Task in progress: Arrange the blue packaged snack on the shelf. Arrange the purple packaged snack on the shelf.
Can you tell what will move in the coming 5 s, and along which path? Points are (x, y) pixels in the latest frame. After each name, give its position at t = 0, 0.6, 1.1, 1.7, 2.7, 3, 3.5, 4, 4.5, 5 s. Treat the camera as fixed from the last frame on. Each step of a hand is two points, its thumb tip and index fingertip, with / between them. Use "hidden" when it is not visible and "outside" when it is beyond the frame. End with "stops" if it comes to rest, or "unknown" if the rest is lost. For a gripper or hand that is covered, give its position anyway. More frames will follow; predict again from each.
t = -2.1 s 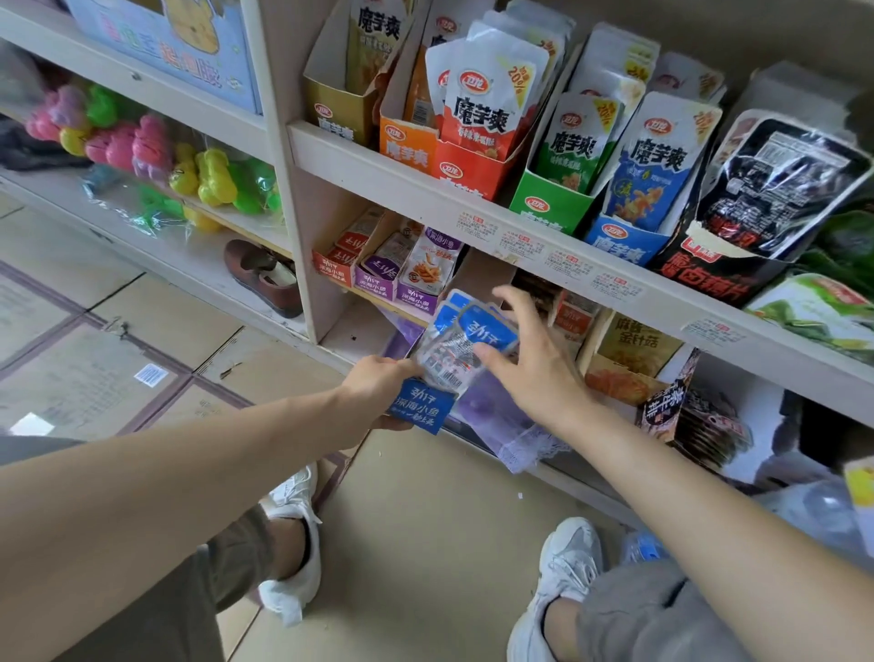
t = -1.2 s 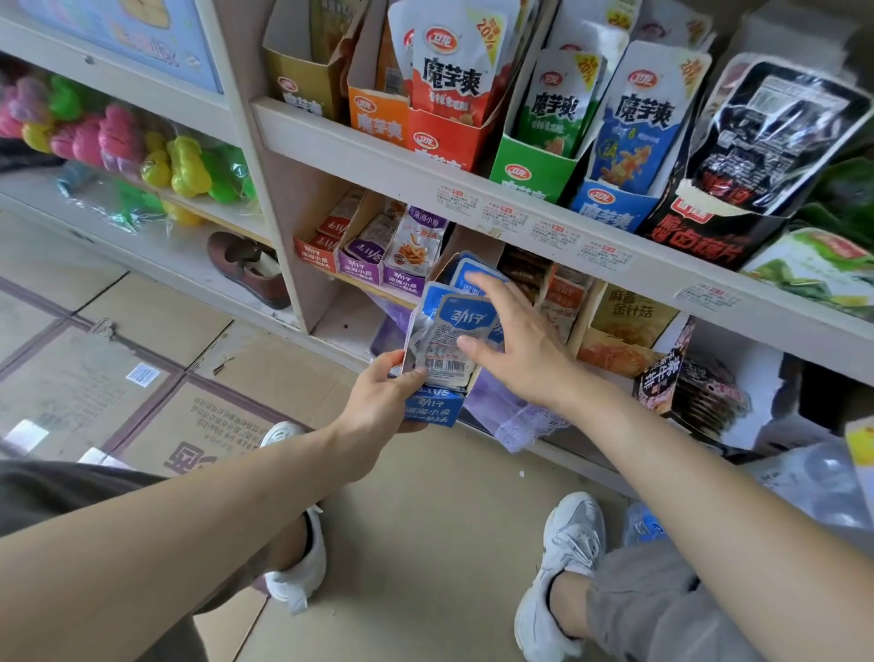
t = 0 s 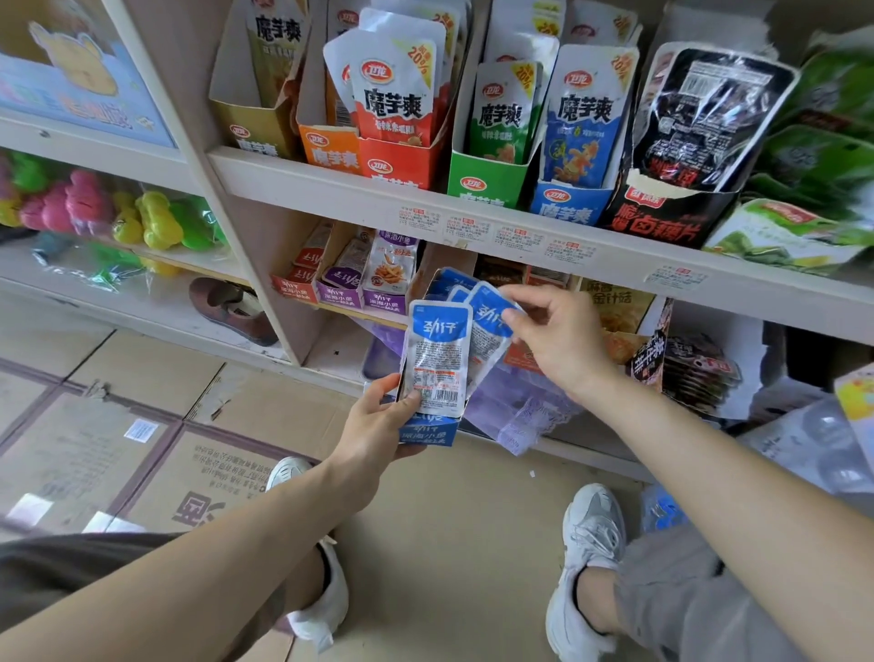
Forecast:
blue display box of snack packets: (440, 366) (436, 354) (431, 333) (429, 309) (429, 300) (432, 298) (436, 289) (439, 280) (437, 264) (437, 264)
purple and white snack packet: (391, 262) (391, 262) (391, 262) (391, 262) (391, 262) (391, 262) (391, 262) (391, 262) (389, 257) (381, 294)
left hand: (418, 390)/(412, 375) (421, 384)/(419, 370) (420, 364)/(413, 351) (424, 326)/(411, 327) (428, 315)/(405, 309) (420, 332)/(405, 311) (432, 321)/(409, 307) (437, 368)/(442, 316) (376, 308)/(386, 285) (390, 331)/(400, 324)
right hand: (509, 312)/(497, 288) (486, 314)/(478, 300) (443, 339)/(447, 304) (440, 323)/(459, 280) (465, 331)/(455, 301) (442, 340)/(434, 304) (462, 335)/(447, 294) (487, 353)/(473, 314) (445, 343)/(428, 294) (409, 302)/(408, 310)

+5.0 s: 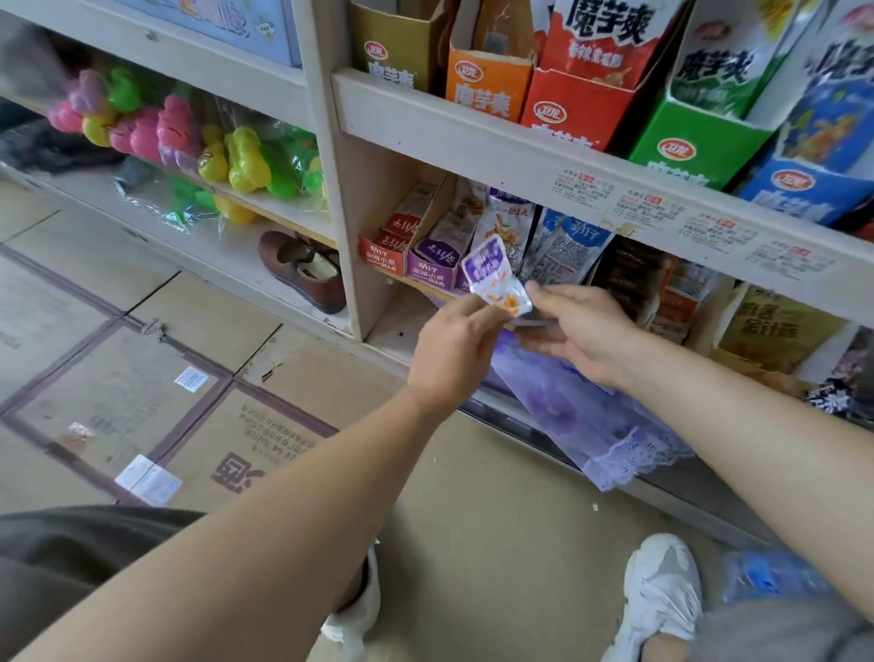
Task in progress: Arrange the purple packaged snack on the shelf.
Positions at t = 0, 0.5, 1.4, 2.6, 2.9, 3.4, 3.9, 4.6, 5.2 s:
purple and white snack packet: (494, 277) (575, 316) (553, 315) (541, 347) (547, 346) (560, 327) (572, 321) (578, 311) (568, 316)
purple and white snack packet: (503, 221) (506, 227) (421, 194) (496, 332) (508, 350) (519, 332) (530, 320) (534, 311) (524, 300)
light purple snack display box: (445, 243) (445, 243) (445, 243) (445, 243) (445, 243) (443, 236) (438, 244) (422, 255) (426, 242)
left hand: (494, 322)/(505, 316) (499, 238)/(467, 220) (403, 191)/(396, 185) (509, 361)/(512, 360) (443, 312)/(417, 308) (431, 285)/(412, 271) (462, 310)/(454, 308) (447, 330)/(447, 322) (421, 320)/(408, 290)
right hand: (522, 292)/(515, 301) (580, 326)/(574, 308) (557, 323)/(553, 305) (533, 346)/(541, 338) (540, 346)/(551, 335) (552, 326)/(565, 314) (563, 321)/(571, 309) (570, 310)/(580, 295) (556, 320)/(561, 305)

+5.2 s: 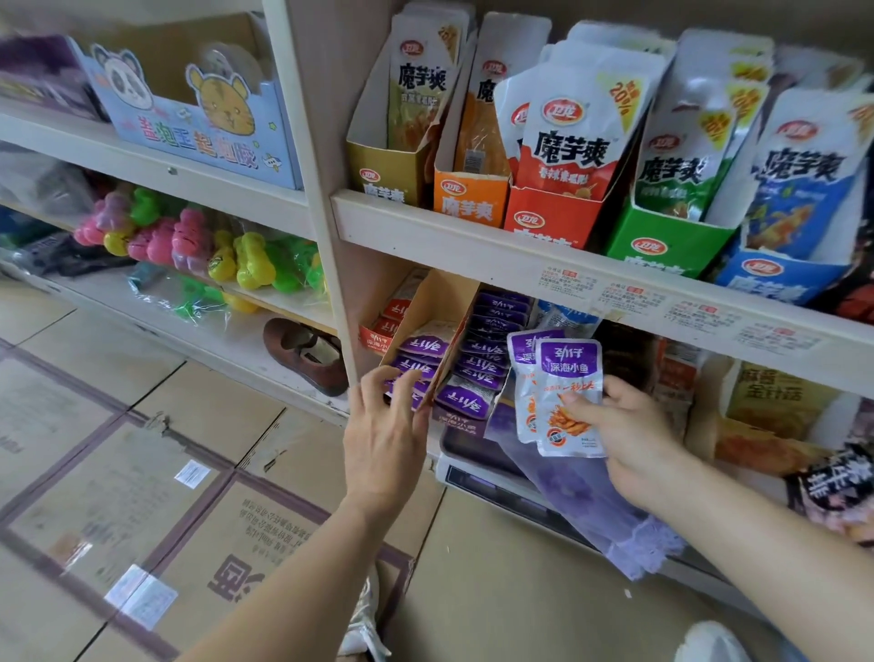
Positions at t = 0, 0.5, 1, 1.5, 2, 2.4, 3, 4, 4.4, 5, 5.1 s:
purple and white snack packet: (569, 397) (559, 407) (548, 403) (564, 400) (576, 407) (579, 409) (582, 402) (498, 357) (518, 385) (481, 345) (462, 339)
purple and white snack packet: (524, 382) (512, 398) (504, 396) (518, 393) (528, 398) (527, 399) (533, 392) (457, 345) (430, 304) (428, 341) (428, 341)
purple and white snack packet: (429, 340) (429, 340) (422, 304) (445, 318) hidden hidden hidden hidden hidden hidden hidden
light purple snack display box: (423, 348) (443, 356) stops
left hand: (424, 406)/(409, 378) (421, 346)/(414, 312) (394, 305)/(404, 325) (407, 329)/(430, 314) (474, 410)/(477, 375) (463, 405)/(474, 372) (487, 313)/(465, 326) (451, 333)/(449, 325) (392, 293)/(397, 285) (390, 353)/(409, 325) (381, 364)/(393, 339)
right hand: (559, 400)/(561, 384) (548, 408)/(548, 396) (538, 403)/(540, 392) (554, 398)/(557, 385) (565, 407)/(566, 394) (568, 406)/(569, 396) (573, 401)/(572, 389) (494, 362)/(492, 350) (526, 371)/(518, 371) (504, 351)/(494, 356) (485, 347)/(477, 330)

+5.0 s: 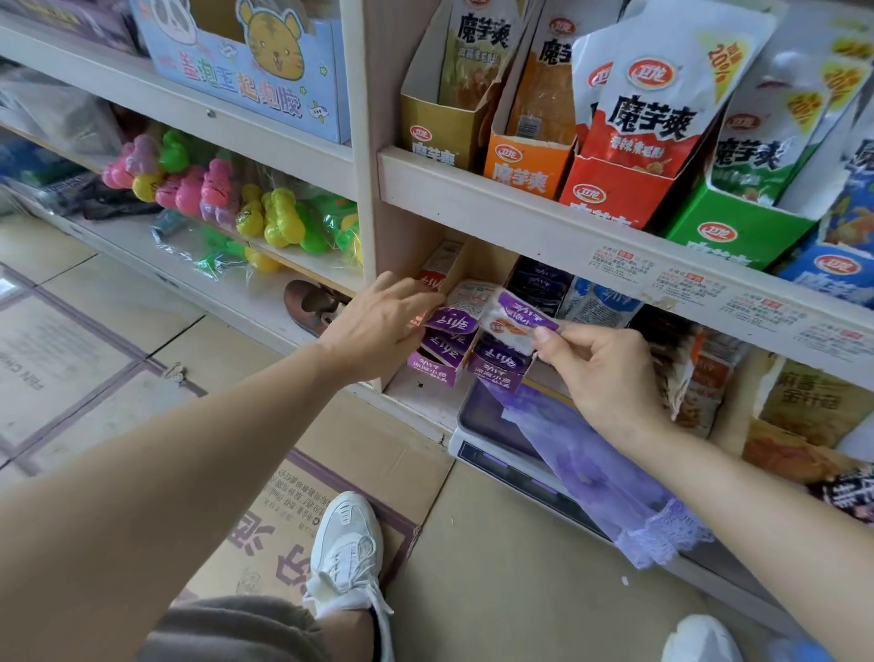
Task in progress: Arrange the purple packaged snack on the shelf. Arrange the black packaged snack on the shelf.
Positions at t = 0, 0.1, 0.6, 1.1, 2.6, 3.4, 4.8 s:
purple and white snack packet: (519, 322) (500, 314) (460, 294) (454, 318) (490, 275) hidden hidden
light purple snack display box: (448, 338) (448, 338) (440, 338) (444, 336) (480, 298) stops
dark purple snack display box: (511, 348) (511, 348) (511, 348) (511, 348) (530, 318) (547, 325) (547, 325)
left hand: (421, 323)/(442, 297) (410, 333)/(424, 309) (411, 347)/(415, 324) (419, 345)/(419, 328) (480, 380)/(502, 349) (610, 427)/(640, 376) (804, 335)/(792, 330)
right hand: (543, 330)/(531, 334) (525, 324)/(518, 306) (485, 315)/(475, 288) (472, 335)/(467, 323) (535, 413)/(546, 348) (687, 496)/(687, 417) outside

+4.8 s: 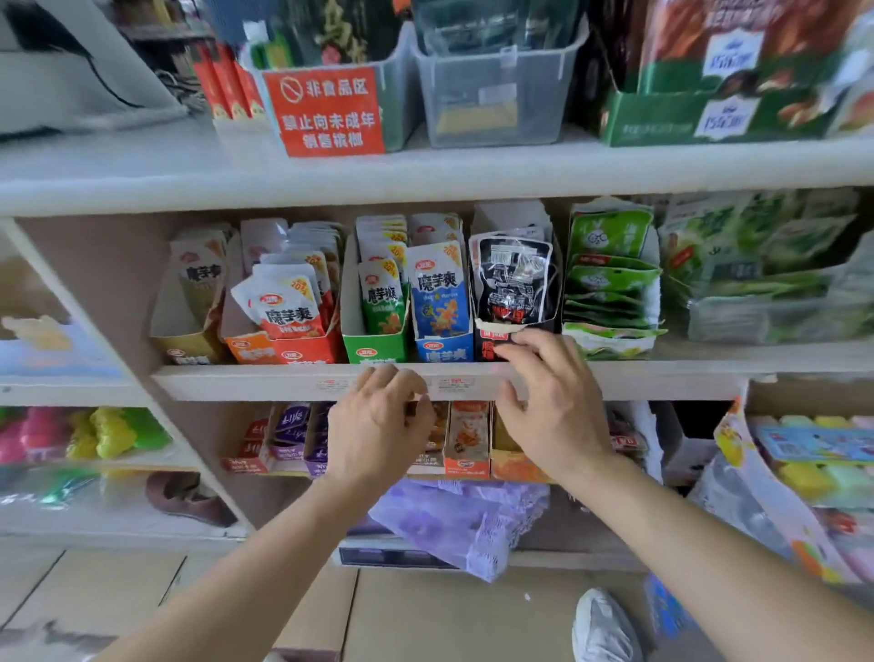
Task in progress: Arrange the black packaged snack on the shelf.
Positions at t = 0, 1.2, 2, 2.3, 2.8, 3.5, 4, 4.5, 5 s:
stack of black snack packets: (512, 280) (518, 278) (514, 281) (499, 282) (506, 291) (496, 290) (495, 296) (501, 285) (511, 284)
left hand: (418, 398)/(416, 395) (477, 290)/(518, 228) (492, 284)/(478, 277) (508, 293)/(480, 238) (502, 267)/(475, 258) (468, 271)/(459, 268) (489, 257)/(461, 264) (463, 261)/(439, 244) (471, 248)/(457, 248)
right hand: (510, 379)/(507, 344) (524, 340)/(500, 335) (519, 288)/(515, 248) (527, 292)/(499, 261) (545, 257)/(534, 236) (530, 273)/(536, 234) (540, 294)/(487, 253) (538, 263)/(530, 255) (534, 236)/(537, 233)

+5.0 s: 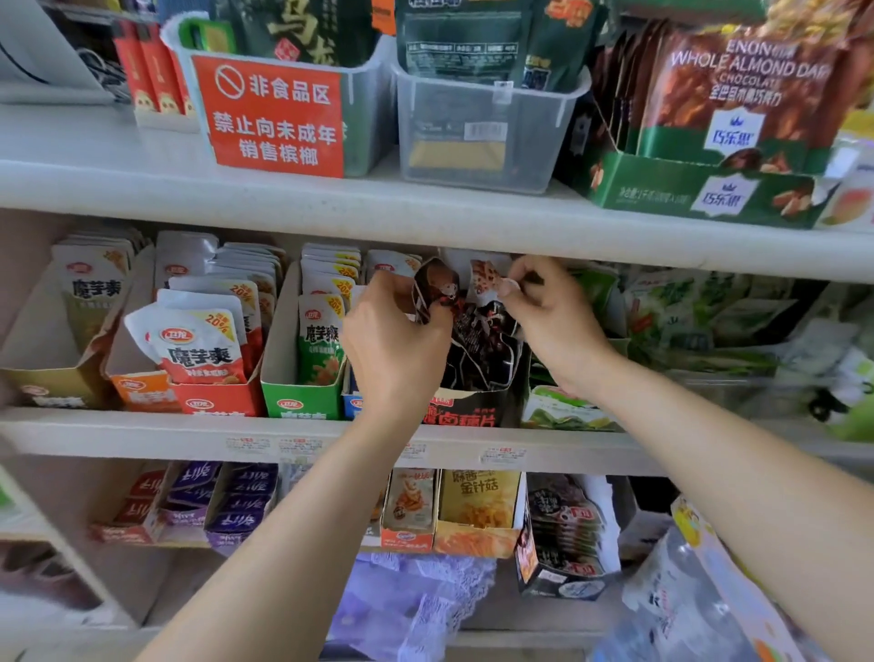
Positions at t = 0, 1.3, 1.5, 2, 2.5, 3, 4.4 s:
stack of black snack packets: (471, 334) (487, 329) (481, 330) (479, 354) (472, 318) (478, 311) (511, 307)
left hand: (434, 295)/(418, 294) (469, 313)/(433, 289) (488, 329)/(443, 276) (485, 367)/(461, 325) (470, 312)/(445, 269) (469, 272)/(454, 271) (468, 367)/(479, 357)
right hand: (502, 288)/(507, 285) (496, 312)/(527, 252) (489, 324)/(487, 270) (486, 388)/(485, 329) (475, 323)/(476, 269) (464, 331)/(480, 278) (511, 314)/(523, 286)

